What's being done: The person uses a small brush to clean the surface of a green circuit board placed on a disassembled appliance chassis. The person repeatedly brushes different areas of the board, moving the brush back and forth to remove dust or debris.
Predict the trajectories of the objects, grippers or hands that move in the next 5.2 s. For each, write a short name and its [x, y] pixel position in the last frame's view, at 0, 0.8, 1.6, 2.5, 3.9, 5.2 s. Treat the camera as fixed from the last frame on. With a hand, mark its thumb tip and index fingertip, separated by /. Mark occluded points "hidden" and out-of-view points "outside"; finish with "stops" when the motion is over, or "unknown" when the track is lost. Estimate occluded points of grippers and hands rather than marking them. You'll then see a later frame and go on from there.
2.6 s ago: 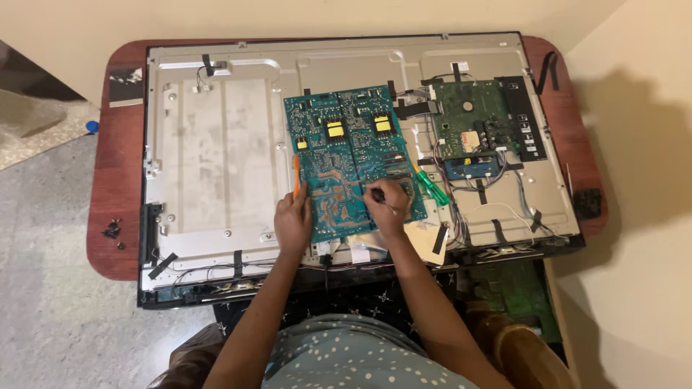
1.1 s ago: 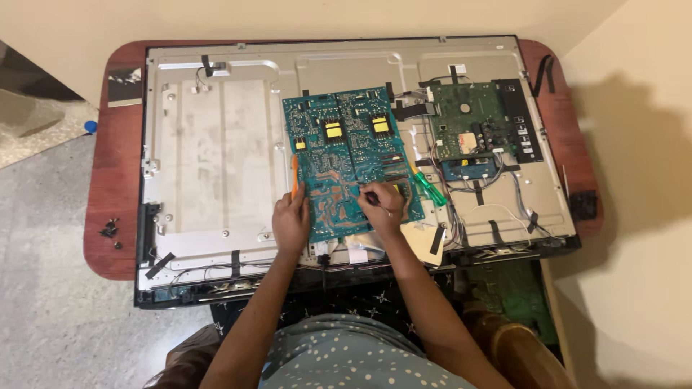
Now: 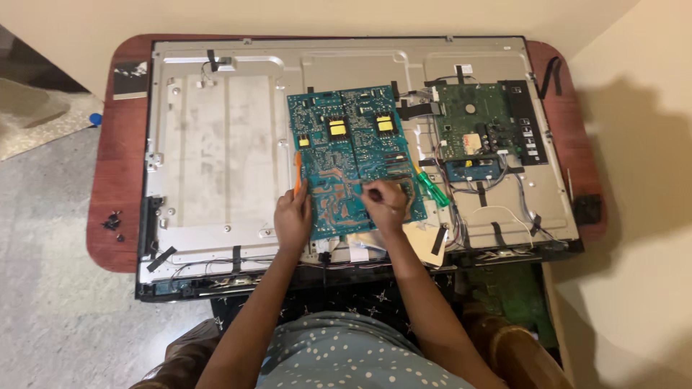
small thin red-and-black brush: [375, 194] [380, 193] [392, 188] [395, 186] [382, 172] [377, 179]
right hand: [364, 191]/[367, 187] [370, 186]/[374, 183] [375, 185]/[377, 182] [377, 183]/[380, 183] [370, 169]/[371, 166] [365, 172]/[369, 173]

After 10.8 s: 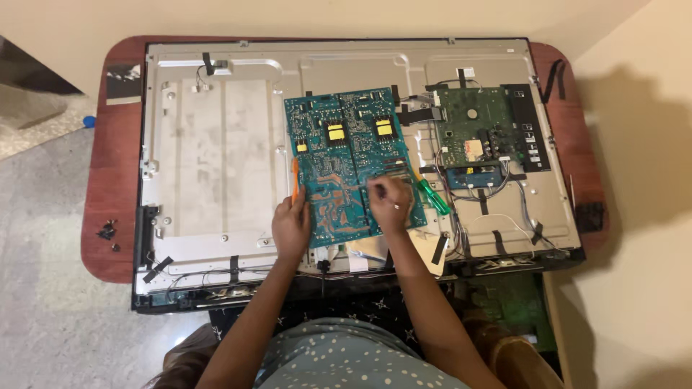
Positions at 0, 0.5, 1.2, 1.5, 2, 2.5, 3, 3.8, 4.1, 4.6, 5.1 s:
small thin red-and-black brush: [382, 191] [385, 192] [384, 193] [384, 192] [400, 184] [419, 183] [411, 179] [413, 179] [411, 179] [412, 179] [403, 185]
right hand: [373, 183]/[376, 185] [375, 183]/[379, 183] [375, 183]/[378, 184] [375, 182]/[378, 184] [384, 175]/[387, 176] [404, 177]/[405, 171] [396, 177]/[402, 173] [398, 176]/[403, 173] [397, 177]/[402, 173] [397, 176]/[402, 173] [388, 178]/[392, 175]

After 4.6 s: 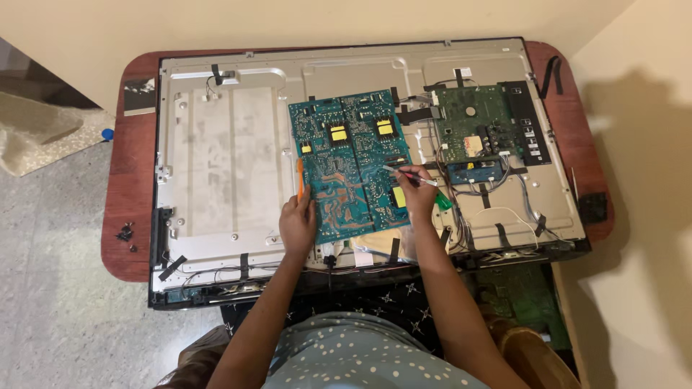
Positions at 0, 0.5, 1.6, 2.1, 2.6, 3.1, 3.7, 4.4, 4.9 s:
small thin red-and-black brush: [412, 175] [403, 181] [396, 183] [396, 184] [390, 187] [394, 185] [396, 185] [396, 186] [390, 188]
right hand: [396, 173]/[402, 170] [388, 175]/[391, 172] [382, 177]/[386, 177] [383, 176]/[388, 176] [379, 180]/[384, 179] stops

